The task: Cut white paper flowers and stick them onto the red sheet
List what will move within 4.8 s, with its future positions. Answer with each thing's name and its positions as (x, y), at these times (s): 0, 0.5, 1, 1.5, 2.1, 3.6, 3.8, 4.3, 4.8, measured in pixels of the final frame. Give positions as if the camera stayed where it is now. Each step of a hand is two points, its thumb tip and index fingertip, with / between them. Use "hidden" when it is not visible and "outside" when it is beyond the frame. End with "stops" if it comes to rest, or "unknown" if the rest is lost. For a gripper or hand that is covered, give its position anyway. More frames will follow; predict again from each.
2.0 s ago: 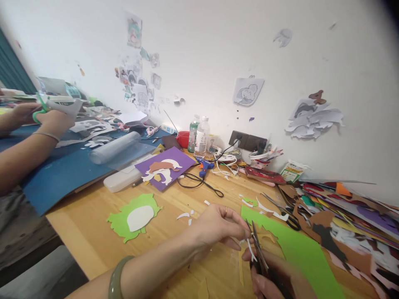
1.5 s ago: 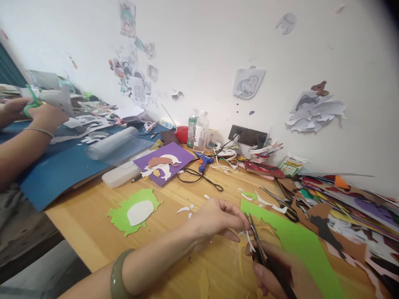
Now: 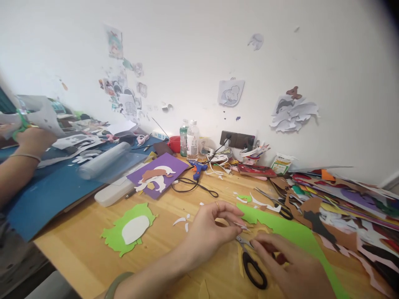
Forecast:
small yellow cutout: (240, 228) (253, 242) (252, 233) hidden hidden (254, 248) (254, 247) (252, 244) (244, 237)
thin white paper template: (241, 232) (252, 246) (257, 231) hidden hidden (255, 250) (256, 249) (256, 248) (268, 248)
left hand: (246, 231)/(243, 218) (252, 231)/(252, 231) (249, 235)/(248, 236) (248, 252)/(258, 244) (249, 255)/(256, 242) (252, 247)/(259, 251) (249, 245)/(257, 251) (248, 243)/(253, 246) (242, 235)/(245, 239)
right hand: (255, 245)/(254, 246) (258, 243)/(259, 252) (267, 233)/(265, 242) (254, 251)/(253, 254) (254, 252)/(254, 254) (254, 251)/(257, 258) (252, 250)/(256, 258) (257, 248)/(262, 259) (266, 246)/(270, 257)

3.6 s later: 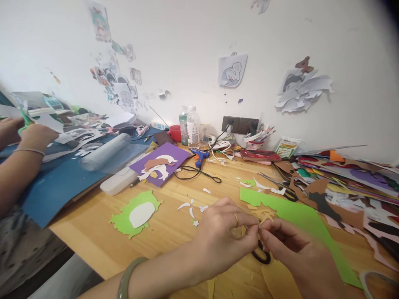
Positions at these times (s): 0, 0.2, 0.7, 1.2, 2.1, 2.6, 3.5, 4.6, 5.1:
small yellow cutout: (259, 227) (259, 226) (257, 223) (249, 218) (252, 222) (260, 223) (260, 222) (253, 222) (254, 220)
thin white paper template: (261, 229) (261, 228) (261, 227) (274, 226) (266, 224) (261, 223) hidden (258, 220) (260, 222)
left hand: (257, 226)/(264, 230) (254, 225)/(263, 229) (253, 222)/(258, 226) (247, 216)/(249, 219) (248, 221)/(251, 225) (266, 231)/(257, 221) (259, 232)/(254, 226) (254, 225)/(259, 224) (252, 221)/(257, 225)
right hand: (259, 230)/(262, 237) (258, 229)/(261, 236) (262, 227)/(267, 237) (272, 225)/(275, 235) (268, 230)/(266, 218) (264, 222)/(264, 219) (264, 224)/(269, 218) (267, 233)/(263, 229) (265, 229)/(267, 228)

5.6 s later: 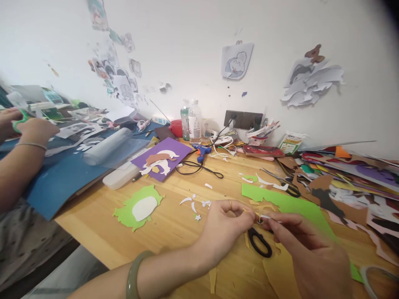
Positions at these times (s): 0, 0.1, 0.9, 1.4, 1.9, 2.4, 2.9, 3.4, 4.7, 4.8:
thin white paper template: (264, 218) (265, 219) (262, 221) (261, 217) (267, 224) (265, 222) (270, 225) (263, 224) hidden hidden
left hand: (256, 215)/(260, 221) (259, 216)/(259, 221) (257, 220)/(261, 226) (256, 215)/(256, 220) (258, 220)/(257, 220) (260, 223)/(258, 225) (261, 221)/(260, 226) (261, 219)/(258, 224) (255, 221)/(259, 223) (254, 223)/(259, 226)
right hand: (269, 221)/(271, 221) (268, 222)/(270, 221) (267, 224)/(271, 223) (267, 229)/(269, 226) (262, 227)/(258, 226) (264, 225)/(262, 232) (260, 225)/(260, 231) (262, 224)/(261, 233) (261, 229)/(259, 228) (260, 230)/(258, 231)

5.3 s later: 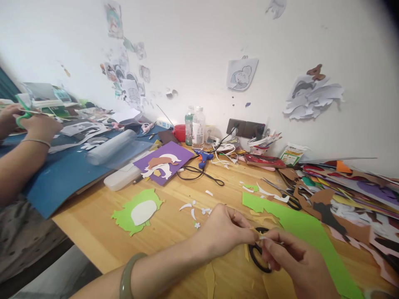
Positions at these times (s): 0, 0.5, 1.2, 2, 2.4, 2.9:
small yellow cutout: (259, 235) (260, 231) (259, 231) (251, 226) (252, 222) (253, 223)
thin white paper template: (263, 238) (267, 235) (264, 233) (275, 231) (280, 226) (284, 234)
left hand: (257, 237)/(257, 240) (256, 235)/(260, 238) (255, 236)/(255, 237) (254, 238)/(254, 240) (255, 234)/(256, 234) (257, 231)/(259, 232)
right hand: (262, 238)/(265, 254) (263, 237)/(260, 238) (268, 233)/(266, 241) (272, 232)/(277, 247) (278, 227)/(281, 241) (280, 232)/(287, 252)

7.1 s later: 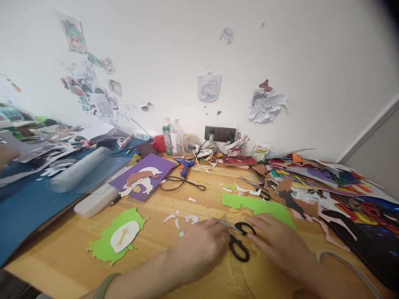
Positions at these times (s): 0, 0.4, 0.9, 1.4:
black-handled scissors: (238, 238) (244, 235) (289, 235) (314, 255)
left hand: (228, 246)/(229, 245) (240, 282)/(240, 269) (249, 244)/(256, 243) (282, 219)/(277, 212)
right hand: (252, 232)/(245, 219) (257, 244)/(242, 229) (289, 246)/(281, 229) (321, 242)/(301, 255)

